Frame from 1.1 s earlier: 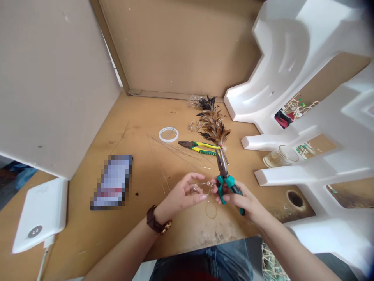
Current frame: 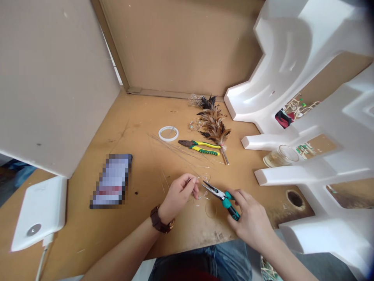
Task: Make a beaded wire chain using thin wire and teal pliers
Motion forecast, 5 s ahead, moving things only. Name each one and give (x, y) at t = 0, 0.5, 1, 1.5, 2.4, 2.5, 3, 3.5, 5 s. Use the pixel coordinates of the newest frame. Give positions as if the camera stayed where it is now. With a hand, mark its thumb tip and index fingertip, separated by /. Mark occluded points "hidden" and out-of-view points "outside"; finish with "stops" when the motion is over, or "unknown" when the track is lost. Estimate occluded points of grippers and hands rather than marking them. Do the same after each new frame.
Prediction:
teal needle-nose pliers: (225, 198) (223, 194) (224, 195) (225, 194) (225, 195) (226, 195) (226, 194) (227, 197) (223, 184)
left hand: (198, 178)/(199, 185) (199, 181)/(200, 187) (201, 182)/(202, 191) stops
right hand: (234, 211)/(226, 192) (230, 203)/(226, 190) (231, 201)/(228, 186) (231, 200)/(228, 186) (231, 202)/(228, 186) (232, 202)/(229, 186) (234, 199)/(230, 186) (236, 206)/(230, 192) (224, 200)/(214, 183)

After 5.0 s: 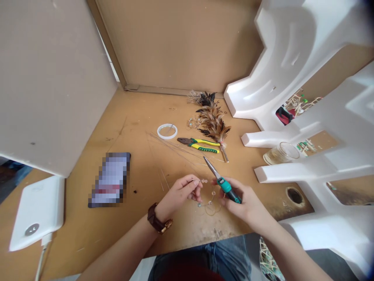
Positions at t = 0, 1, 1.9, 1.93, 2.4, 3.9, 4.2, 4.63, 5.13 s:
teal needle-nose pliers: (222, 182) (231, 170) stops
beaded wire chain: (206, 194) (200, 188) (193, 182) (193, 182) (197, 190) (200, 179) (202, 177) (200, 192) hidden
left hand: (201, 181)/(201, 188) (195, 176)/(200, 179) (187, 166)/(195, 164) (187, 166)/(195, 164) (193, 170)/(201, 169) (192, 167)/(197, 174) (172, 161)/(180, 163) (165, 161)/(175, 161) (209, 201)/(207, 207)
right hand: (223, 199)/(213, 181) (214, 181)/(206, 173) (207, 176)/(202, 168) (207, 176)/(202, 168) (206, 173)/(201, 171) (214, 164)/(215, 173) (216, 162)/(216, 171) (205, 177)/(211, 184) (206, 173)/(205, 178)

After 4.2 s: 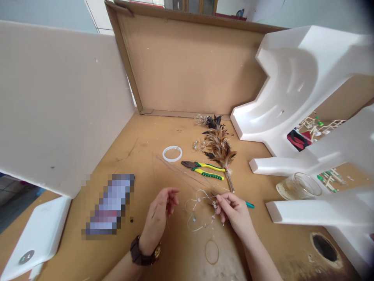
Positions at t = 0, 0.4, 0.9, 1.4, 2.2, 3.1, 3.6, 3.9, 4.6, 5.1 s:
beaded wire chain: (202, 211) (199, 229) hidden hidden hidden (192, 252) stops
short thin wire piece: hidden hidden hidden hidden hidden (198, 187) (197, 186) (197, 185) (197, 183) (191, 207)
left hand: (169, 192)/(179, 193) (162, 192)/(174, 192) (206, 249)/(204, 255) (211, 265)/(200, 268) (210, 266)/(201, 266) (185, 212)/(188, 218) (178, 203)/(182, 204) (177, 203)/(181, 205) (187, 203)/(182, 204) (192, 204)/(189, 207)
right hand: (217, 196)/(218, 206) (205, 212)/(212, 222) (207, 206)/(206, 212) (188, 207)/(187, 210) (192, 201)/(192, 199) (204, 197)/(202, 195) (234, 188)/(231, 184) (246, 188)/(242, 187) (203, 198)/(201, 193) (190, 209)/(191, 210)

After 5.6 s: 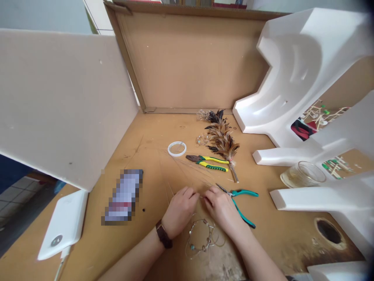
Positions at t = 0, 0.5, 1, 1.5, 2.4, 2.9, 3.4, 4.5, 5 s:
teal needle-nose pliers: (233, 195) (233, 195) (233, 195) (233, 195) (233, 195) (233, 195) (233, 198) (235, 212) (233, 216)
short thin wire piece: (200, 196) (201, 197) (201, 198) (200, 202) (200, 199) (199, 203) (200, 206) (200, 207) (203, 211)
left hand: (196, 200)/(198, 200) (196, 200)/(196, 204) (200, 196)/(197, 200) (199, 202)/(197, 206) (197, 198)/(196, 199) (200, 201)/(199, 203) (201, 204)/(199, 206) (200, 206)/(197, 208) (202, 210)/(198, 212)
right hand: (207, 197)/(204, 201) (206, 199)/(205, 204) (202, 200)/(204, 200) (202, 204)/(204, 205) (201, 201)/(203, 204) (200, 205)/(201, 209) (241, 217)/(240, 192) (242, 215)/(239, 201) (240, 212)/(236, 204)

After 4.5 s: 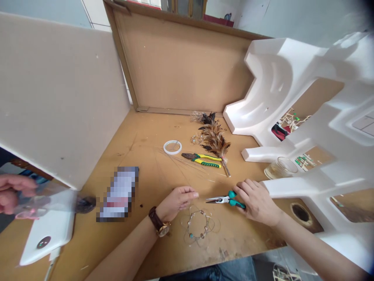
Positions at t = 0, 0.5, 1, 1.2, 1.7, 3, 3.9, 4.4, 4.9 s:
teal needle-nose pliers: (230, 199) (229, 202) (229, 202) (229, 202) (228, 203) (231, 209) (226, 207) stops
short thin wire piece: (200, 197) (203, 201) (203, 204) (203, 204) (202, 204) (202, 200) stops
left hand: (200, 195)/(197, 198) (202, 199)/(198, 202) (203, 200)/(197, 203) (203, 200)/(197, 203) (203, 200)/(198, 204) (202, 197)/(195, 206) stops
right hand: (236, 202)/(232, 191) (234, 199)/(231, 193) (235, 199)/(231, 192) (236, 198)/(230, 193) (237, 199)/(229, 194) (245, 204)/(235, 198) (238, 202)/(229, 196) stops

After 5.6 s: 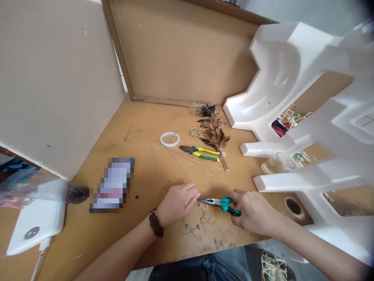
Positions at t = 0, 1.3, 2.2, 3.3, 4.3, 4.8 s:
teal needle-nose pliers: (224, 204) (227, 186) stops
beaded wire chain: (194, 219) (194, 219) (194, 219) (196, 215) (193, 205) (192, 206)
short thin wire piece: (199, 197) (208, 184) (203, 194) (215, 191) (214, 204) (201, 195)
left hand: (199, 195)/(195, 203) (198, 198)/(197, 204) (201, 198)/(193, 207) (194, 196)/(190, 200) (197, 187)/(194, 191) (197, 188)/(195, 193)
right hand: (239, 214)/(232, 207) (213, 185)/(209, 193) (206, 194)/(208, 198) (221, 195)/(220, 194) (219, 206)/(222, 210) (207, 196)/(207, 200)

